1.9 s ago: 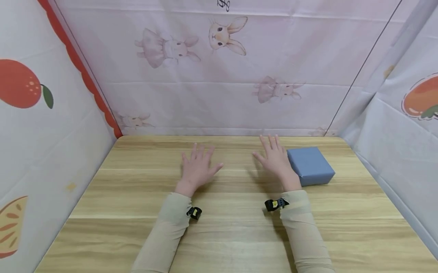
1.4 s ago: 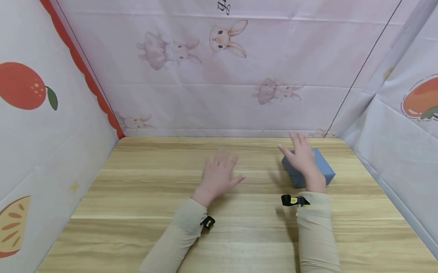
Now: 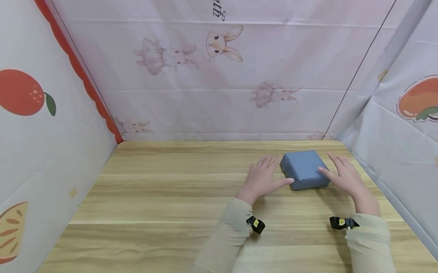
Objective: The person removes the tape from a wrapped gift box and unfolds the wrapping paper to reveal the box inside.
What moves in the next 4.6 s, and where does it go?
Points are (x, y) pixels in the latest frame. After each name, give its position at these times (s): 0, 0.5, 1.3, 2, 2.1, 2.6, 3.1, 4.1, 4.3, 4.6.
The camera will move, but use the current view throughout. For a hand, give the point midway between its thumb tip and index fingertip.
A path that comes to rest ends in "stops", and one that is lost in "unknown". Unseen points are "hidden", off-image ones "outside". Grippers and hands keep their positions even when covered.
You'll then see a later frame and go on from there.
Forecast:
blue gift box: (305, 169) (305, 169) (307, 168) (301, 168) (300, 168) (297, 168) (294, 166) (287, 164) (284, 163) (278, 164)
blue wrapping paper: (305, 169) (305, 169) (307, 168) (301, 168) (300, 168) (297, 168) (294, 166) (287, 164) (284, 163) (278, 164)
left hand: (284, 166) (289, 172) (290, 176) (285, 174) (285, 173) (281, 172) (278, 169) (268, 168) (264, 168) (259, 168)
right hand: (320, 160) (316, 163) (315, 166) (308, 171) (307, 171) (304, 171) (301, 170) (292, 167) (288, 168) (285, 167)

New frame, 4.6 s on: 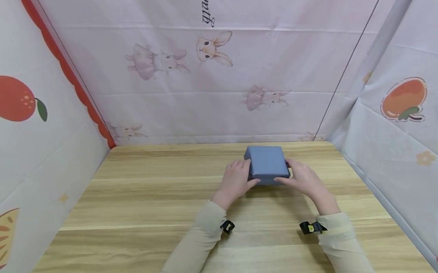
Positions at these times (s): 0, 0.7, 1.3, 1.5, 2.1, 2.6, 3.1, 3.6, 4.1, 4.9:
blue gift box: (267, 165) (256, 165) (240, 163) (235, 162) (232, 164) (230, 169) (230, 171) (230, 171) (232, 168) (227, 167)
blue wrapping paper: (267, 165) (256, 165) (240, 163) (235, 162) (232, 164) (230, 169) (230, 171) (230, 171) (232, 168) (227, 167)
left hand: (251, 170) (239, 171) (225, 169) (220, 169) (215, 169) (214, 173) (214, 175) (214, 173) (217, 168) (210, 161)
right hand: (275, 168) (264, 169) (248, 166) (244, 164) (239, 167) (237, 171) (237, 172) (239, 171) (241, 163) (241, 160)

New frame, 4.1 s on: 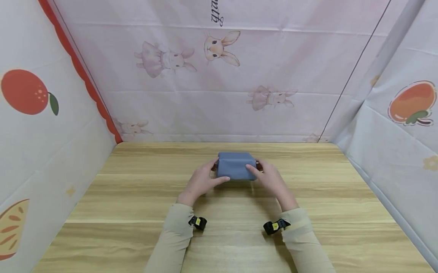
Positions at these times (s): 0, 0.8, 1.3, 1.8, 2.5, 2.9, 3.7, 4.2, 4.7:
left hand: (221, 167) (215, 160) (214, 159) (213, 161) (218, 165) (218, 166) stops
right hand: (246, 162) (245, 159) (243, 162) (244, 163) (242, 164) (240, 165) (242, 165) (239, 162) (229, 162)

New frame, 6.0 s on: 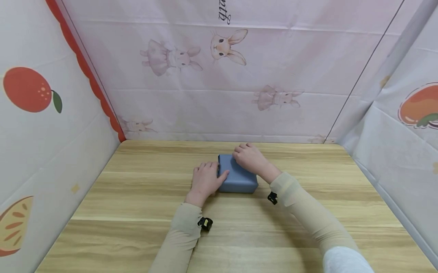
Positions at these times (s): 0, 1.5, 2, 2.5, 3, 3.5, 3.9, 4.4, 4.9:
right hand: (233, 156) (231, 150) (236, 152) (241, 155) (246, 160) (248, 166) stops

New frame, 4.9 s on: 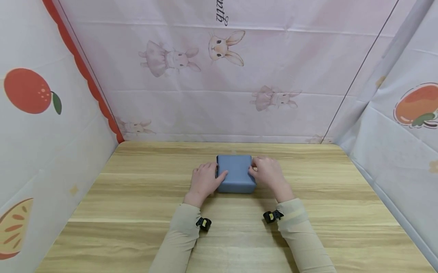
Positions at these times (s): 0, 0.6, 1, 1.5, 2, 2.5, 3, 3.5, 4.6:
left hand: (219, 167) (219, 167) (219, 167) (219, 168) (219, 168) (219, 168) (217, 167) (215, 168) (203, 169)
right hand: (248, 167) (249, 167) (251, 167) (257, 168) (258, 169) (253, 165) (248, 167) stops

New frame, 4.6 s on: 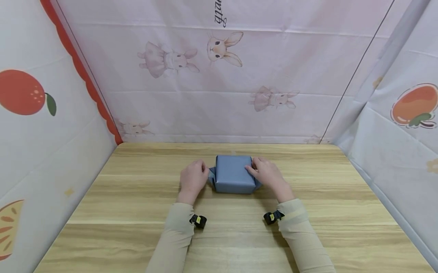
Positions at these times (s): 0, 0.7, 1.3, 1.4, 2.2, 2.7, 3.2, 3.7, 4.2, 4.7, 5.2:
blue wrapping paper: (235, 174) (234, 174) (234, 174) (235, 174) (234, 174) (234, 175) (236, 176) (236, 177) (237, 174) (236, 175) (236, 187)
left hand: (202, 169) (198, 170) (214, 163) (215, 162) (221, 156) (221, 156) (223, 157) (222, 158) (222, 157) (222, 156) (218, 179)
right hand: (247, 169) (247, 168) (246, 161) (246, 159) (243, 158) (243, 156) (244, 156) (243, 155) (243, 152) (243, 157) (247, 179)

